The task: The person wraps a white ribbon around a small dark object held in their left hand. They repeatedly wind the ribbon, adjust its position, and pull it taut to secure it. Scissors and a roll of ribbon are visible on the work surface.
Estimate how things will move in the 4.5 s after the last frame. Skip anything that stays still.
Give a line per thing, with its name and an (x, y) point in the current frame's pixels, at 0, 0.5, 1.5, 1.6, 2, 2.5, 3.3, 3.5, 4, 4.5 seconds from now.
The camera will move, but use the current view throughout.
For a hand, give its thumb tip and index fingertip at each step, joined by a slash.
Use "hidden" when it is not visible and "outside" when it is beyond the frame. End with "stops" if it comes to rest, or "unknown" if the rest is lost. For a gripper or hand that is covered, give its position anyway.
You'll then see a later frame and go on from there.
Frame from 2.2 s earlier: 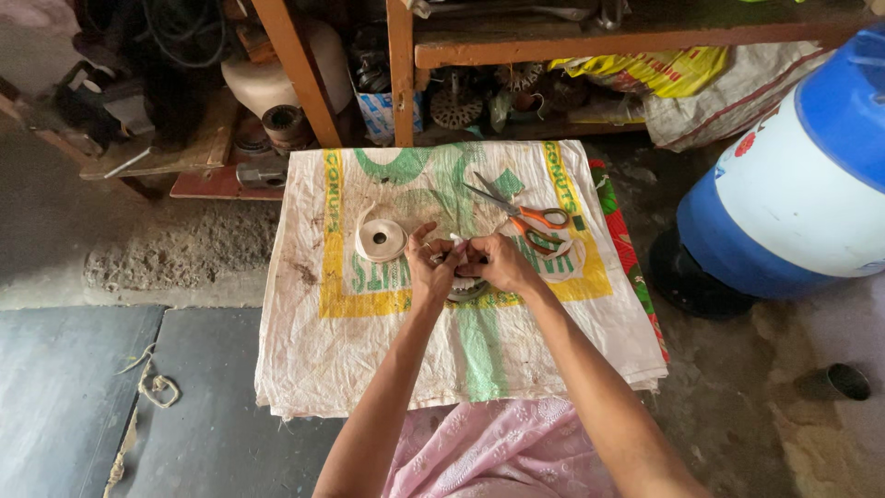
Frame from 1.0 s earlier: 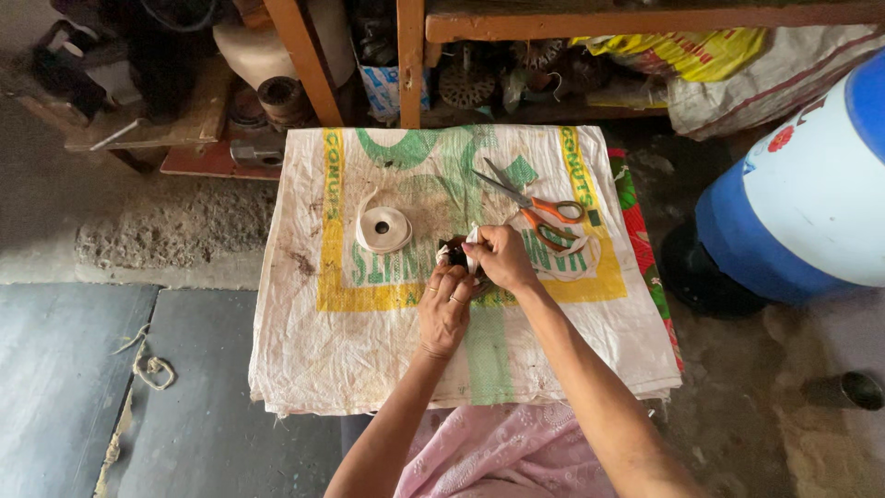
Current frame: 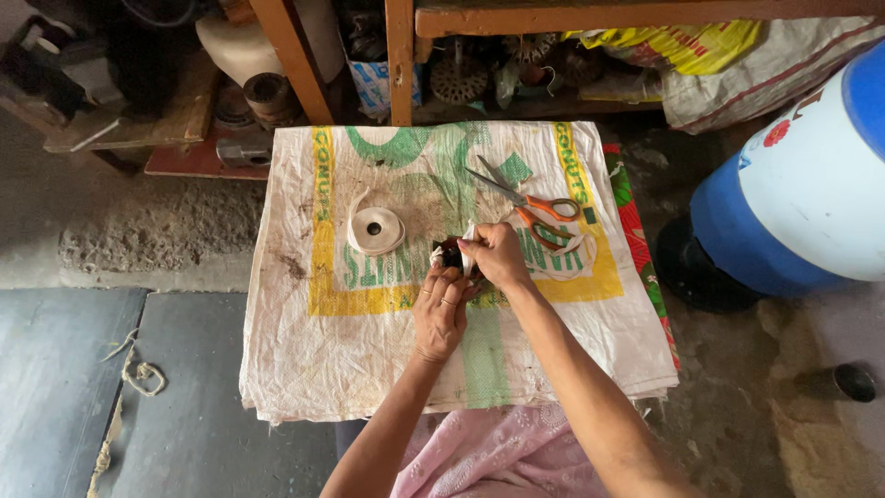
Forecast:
right hand: (459, 240)/(472, 252) (462, 240)/(472, 251) (463, 245)/(473, 254) (466, 247)/(471, 254) (463, 252)/(469, 259) (468, 263)/(469, 262) (481, 283)/(476, 266) (476, 288)/(475, 270) (494, 283)/(482, 269) (481, 278)/(495, 271)

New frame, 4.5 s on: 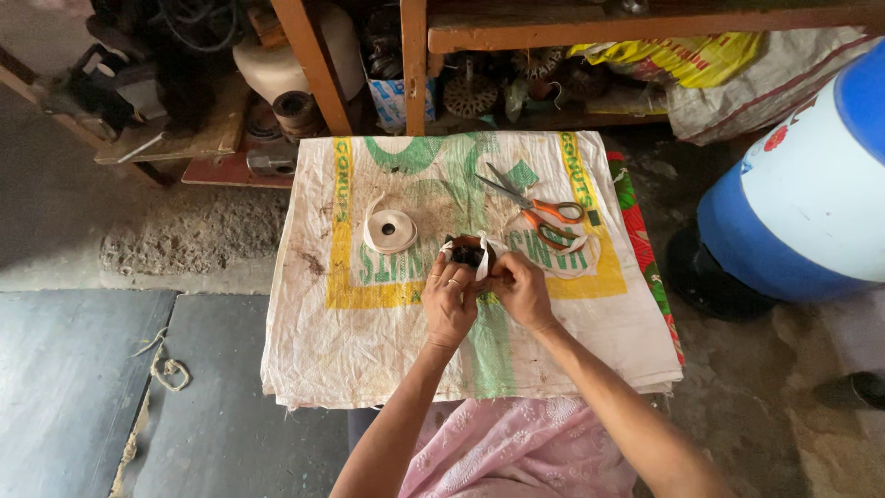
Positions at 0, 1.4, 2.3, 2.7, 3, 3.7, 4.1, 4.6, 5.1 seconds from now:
white ribbon strip: (483, 260) (480, 261) (480, 264) (519, 270) (569, 293) (484, 282) (486, 281) (528, 296) (540, 263)
right hand: (486, 279)/(499, 272) (486, 282)/(494, 268) (483, 285)/(479, 279) (547, 258)/(545, 244) (592, 252)/(596, 269) (489, 290)/(492, 294) (487, 281)/(493, 288) (519, 289)/(521, 295) (581, 249)/(580, 252)

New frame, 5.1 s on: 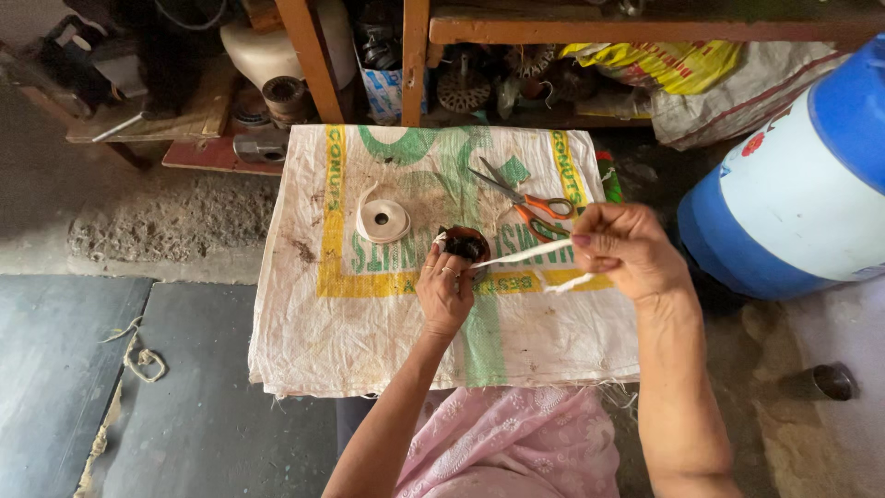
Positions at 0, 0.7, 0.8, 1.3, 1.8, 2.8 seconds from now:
white ribbon strip: (542, 250) (604, 120) (599, 142) (573, 277) (478, 272) (493, 279)
right hand: (583, 238)/(581, 241) outside/(615, 30) (621, 50)/(583, 90) (592, 273)/(584, 221) (482, 281)/(489, 276) (501, 285)/(496, 276)

